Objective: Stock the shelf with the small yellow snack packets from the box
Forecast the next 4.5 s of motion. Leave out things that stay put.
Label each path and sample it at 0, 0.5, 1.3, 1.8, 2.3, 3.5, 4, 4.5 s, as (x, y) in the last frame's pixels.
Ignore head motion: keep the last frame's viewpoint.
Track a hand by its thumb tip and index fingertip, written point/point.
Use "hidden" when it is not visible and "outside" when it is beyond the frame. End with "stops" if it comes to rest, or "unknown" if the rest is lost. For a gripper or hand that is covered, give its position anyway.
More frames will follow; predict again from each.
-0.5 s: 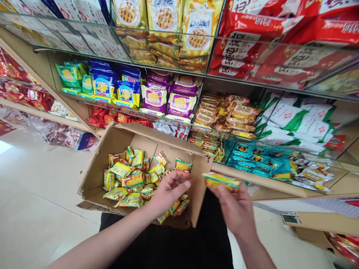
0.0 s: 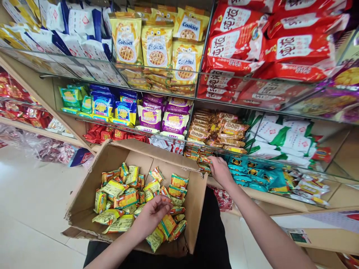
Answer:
open cardboard box: (139, 198) (139, 198) (143, 198) (126, 204) (128, 201) (131, 197) stops
left hand: (172, 206)/(171, 206) (172, 209)/(171, 209) (113, 168)/(100, 153) (85, 177)/(78, 177) (89, 175)/(81, 172) (128, 189)/(135, 177) (125, 186)/(137, 178) (134, 184)/(139, 172)
right hand: (211, 165)/(207, 160) (204, 164)/(202, 161) (210, 186)/(210, 176) (188, 211)/(188, 188) (187, 210)/(187, 191) (187, 208)/(189, 190) (200, 171)/(204, 163) (195, 169)/(198, 159)

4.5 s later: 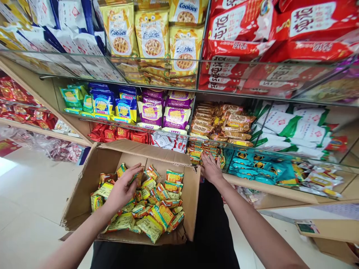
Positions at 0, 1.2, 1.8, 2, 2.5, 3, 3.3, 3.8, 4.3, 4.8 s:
small yellow snack packet: (137, 178) (221, 166) (197, 156) (196, 156) (195, 155) (201, 152) (196, 154) (196, 155) (196, 160) hidden
left hand: (138, 180)/(142, 168) (170, 189)/(174, 180) (153, 196)/(157, 181) (152, 197)/(157, 182) (153, 196)/(157, 182) (154, 196)/(158, 182) (154, 196)/(158, 183) (154, 196)/(158, 183) (153, 194)/(157, 182) (154, 183)/(152, 185)
right hand: (199, 164)/(201, 154) (220, 171)/(225, 168) (198, 160)/(198, 157) (198, 162)/(197, 160) (196, 161)/(195, 160) (200, 155)/(203, 149) (197, 158)/(198, 154) (197, 160)/(197, 161) (206, 164)/(205, 161) (213, 168)/(211, 167)

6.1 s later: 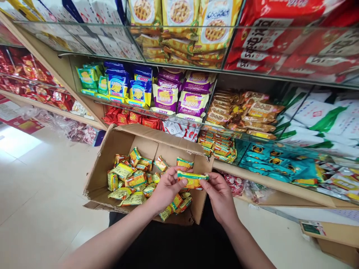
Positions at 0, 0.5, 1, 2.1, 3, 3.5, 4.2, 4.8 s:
small yellow snack packet: (192, 179) (229, 175) (209, 139) hidden hidden hidden hidden hidden
small yellow snack packet: hidden hidden hidden (174, 197) (177, 185) (197, 190) hidden hidden
left hand: (190, 182)/(187, 170) (181, 177)/(183, 167) (167, 143)/(171, 141) (177, 198)/(183, 180) (172, 176)/(171, 172) (183, 187)/(183, 183) (171, 187)/(172, 186) (171, 189)/(173, 188)
right hand: (203, 181)/(204, 175) (234, 174)/(236, 168) (212, 142)/(209, 135) (221, 172)/(219, 168) (180, 189)/(184, 174) (202, 199)/(211, 197) (235, 140)/(234, 139) unknown

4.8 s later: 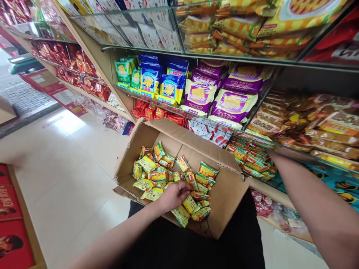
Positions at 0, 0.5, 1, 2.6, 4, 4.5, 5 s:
small yellow snack packet: hidden hidden (208, 194) (282, 181) hidden hidden hidden
left hand: (189, 193)/(191, 192) (186, 166)/(188, 165) (203, 200)/(206, 190) (197, 190)/(196, 188) (189, 190)/(190, 191) (190, 189)/(190, 190) (190, 201)/(197, 198)

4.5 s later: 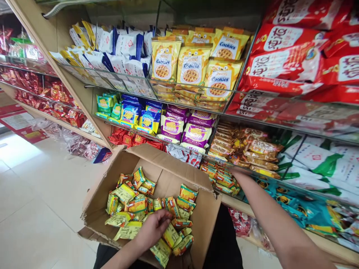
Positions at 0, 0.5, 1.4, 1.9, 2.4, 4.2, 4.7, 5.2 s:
open cardboard box: (151, 208) (154, 209) (169, 214) (163, 207) stops
small yellow snack packet: hidden hidden (183, 213) (192, 217) (220, 244) hidden hidden hidden
left hand: (171, 220)/(172, 221) (173, 235)/(179, 230) (180, 214)/(187, 201) (188, 219)/(185, 210) (200, 232)/(201, 226) (179, 219)/(181, 218) stops

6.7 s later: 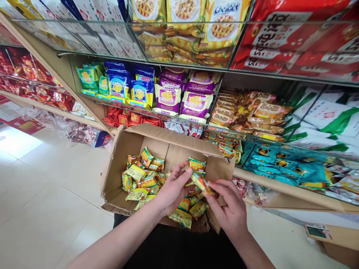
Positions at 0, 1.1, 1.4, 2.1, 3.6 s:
small yellow snack packet: (201, 182) (214, 226) (260, 186) hidden hidden
left hand: (192, 170)/(191, 164) (228, 232)/(218, 179) (187, 187)/(189, 181) (174, 181)/(175, 178) (174, 180)/(174, 178)
right hand: (209, 194)/(208, 185) (220, 225)/(218, 216) (264, 188)/(264, 178) (238, 145)/(240, 147) (235, 143)/(232, 142)

